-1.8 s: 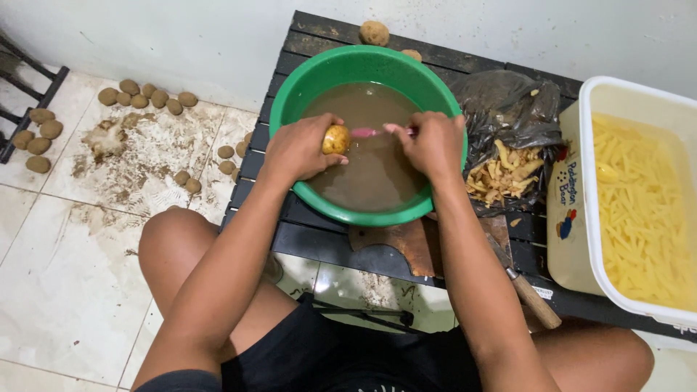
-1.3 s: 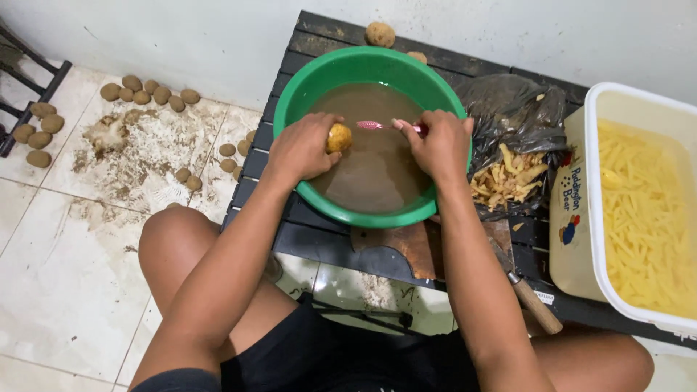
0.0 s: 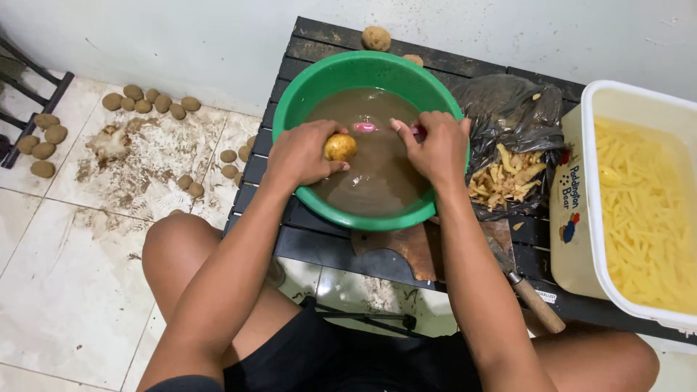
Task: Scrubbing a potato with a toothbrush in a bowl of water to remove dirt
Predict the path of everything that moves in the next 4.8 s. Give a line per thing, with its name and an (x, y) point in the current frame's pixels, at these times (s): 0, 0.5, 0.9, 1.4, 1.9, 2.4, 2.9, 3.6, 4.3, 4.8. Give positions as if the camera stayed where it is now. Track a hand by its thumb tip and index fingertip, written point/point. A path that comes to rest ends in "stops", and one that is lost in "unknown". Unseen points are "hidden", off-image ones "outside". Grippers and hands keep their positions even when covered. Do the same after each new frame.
pink toothbrush: (388, 130) (384, 136) (390, 145) (382, 143) (381, 144) (380, 141) (384, 133) (382, 138) (382, 141) (377, 150)
right hand: (392, 129)/(414, 135) (386, 138)/(406, 137) (394, 141)/(413, 136) (385, 139)/(403, 129) (384, 140)/(400, 128) (382, 141)/(399, 129) (381, 138)/(401, 129) (383, 140)/(401, 127) stops

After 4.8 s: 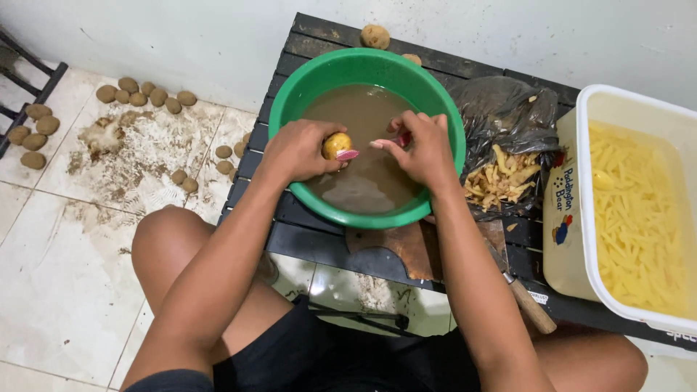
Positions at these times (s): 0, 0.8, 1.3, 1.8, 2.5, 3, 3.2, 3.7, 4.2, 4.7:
pink toothbrush: (374, 146) (382, 130) (381, 130) (374, 138) (375, 141) (374, 141) (374, 141) (381, 130) (378, 133) (381, 128)
right hand: (377, 140)/(399, 123) (383, 133)/(403, 125) (380, 135)/(399, 125) (379, 136)/(396, 127) (376, 139)/(394, 128) (379, 136)/(396, 125) (378, 139)/(394, 129) (383, 131)/(401, 125) (383, 132)/(400, 127) (386, 127)/(405, 122)

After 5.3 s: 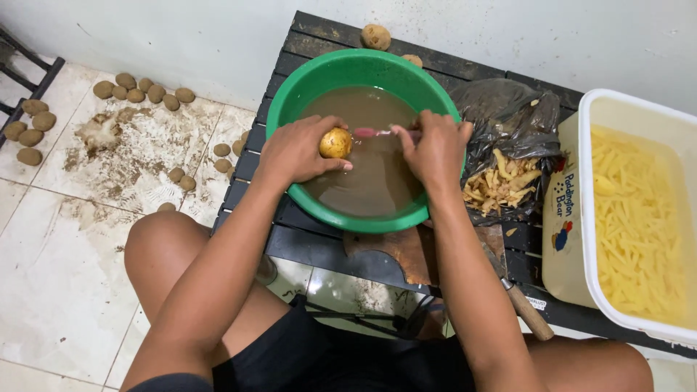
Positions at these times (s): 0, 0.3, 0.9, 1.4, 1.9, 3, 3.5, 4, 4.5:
pink toothbrush: (388, 133) (383, 128) (378, 138) (381, 132) (377, 138) (376, 141) (373, 148) (380, 134) (386, 146)
right hand: (395, 133)/(414, 130) (388, 130)/(408, 126) (383, 137)/(400, 129) (384, 136)/(400, 129) (380, 142)/(394, 133) (378, 143)/(394, 134) (379, 140)/(394, 131) (381, 138)/(397, 132) (388, 143)/(407, 138)

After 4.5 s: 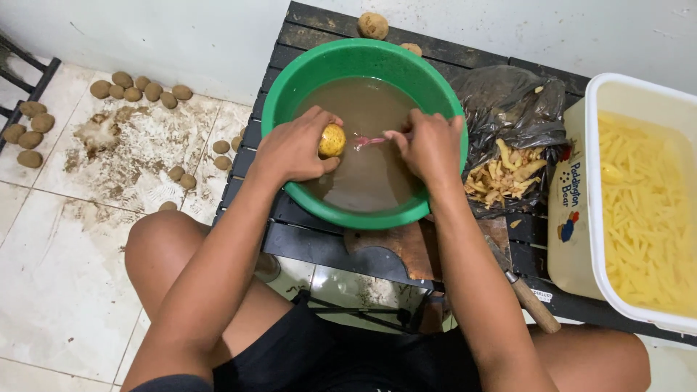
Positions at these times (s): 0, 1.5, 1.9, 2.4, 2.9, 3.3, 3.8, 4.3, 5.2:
pink toothbrush: (386, 138) (377, 129) (385, 127) (379, 132) (384, 123) (376, 135) (382, 123) (383, 126) (378, 128)
right hand: (388, 135)/(407, 130) (380, 133)/(397, 125) (390, 129)/(411, 124) (384, 127)/(402, 117) (384, 128)/(402, 117) (380, 132)/(397, 118) (385, 128)/(403, 114) (382, 130)/(401, 114) (380, 131)/(396, 120)

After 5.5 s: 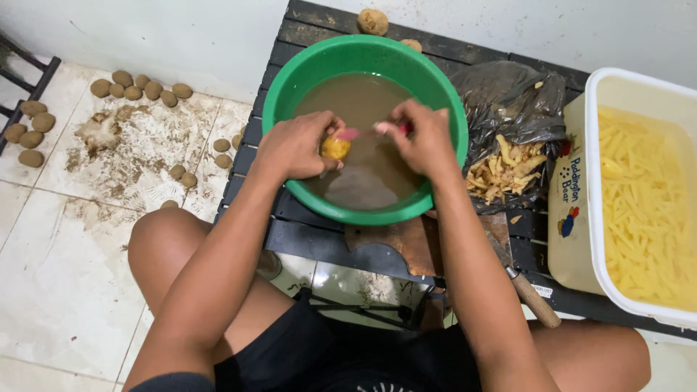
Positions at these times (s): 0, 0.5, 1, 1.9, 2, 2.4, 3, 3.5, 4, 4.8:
pink toothbrush: (374, 131) (387, 120) (381, 124) (376, 129) (373, 134) (376, 128) (375, 132) (382, 129) (376, 133) (382, 122)
left hand: (339, 169)/(335, 133) (336, 162)/(333, 134) (338, 162)/(340, 133) (325, 166)/(335, 128) (328, 168)/(334, 128) (329, 170)/(335, 132) (334, 167)/(331, 131) (343, 156)/(335, 123) stops
right hand: (378, 133)/(392, 122) (394, 124)/(413, 120) (383, 128)/(400, 119) (380, 131)/(396, 121) (376, 134)/(392, 125) (378, 130)/(394, 121) (380, 130)/(396, 120) (389, 130)/(407, 122) (384, 128)/(400, 119) (387, 125)/(406, 118)

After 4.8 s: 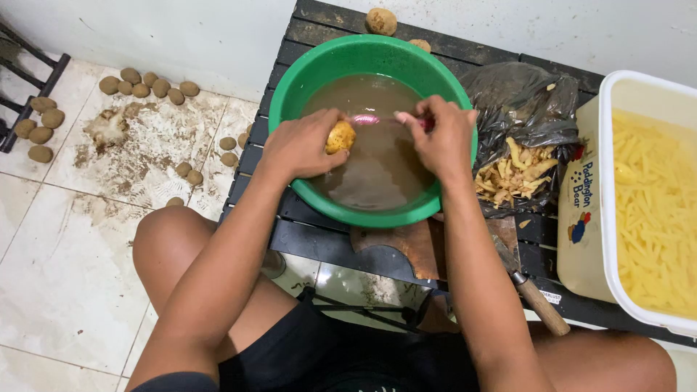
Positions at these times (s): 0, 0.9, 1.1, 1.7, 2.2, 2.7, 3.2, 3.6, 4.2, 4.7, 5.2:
pink toothbrush: (390, 121) (386, 127) (387, 126) (390, 138) (386, 128) (389, 138) (380, 137) (381, 135) (384, 130) stops
left hand: (347, 157)/(345, 124) (350, 160)/(342, 121) (352, 160)/(341, 126) (347, 156)/(345, 120) (342, 158)/(340, 124) (340, 156)/(338, 126) (339, 159)/(337, 128) (340, 159)/(342, 125) (344, 141)/(346, 114) (347, 164)/(344, 130) (344, 165)/(343, 129)

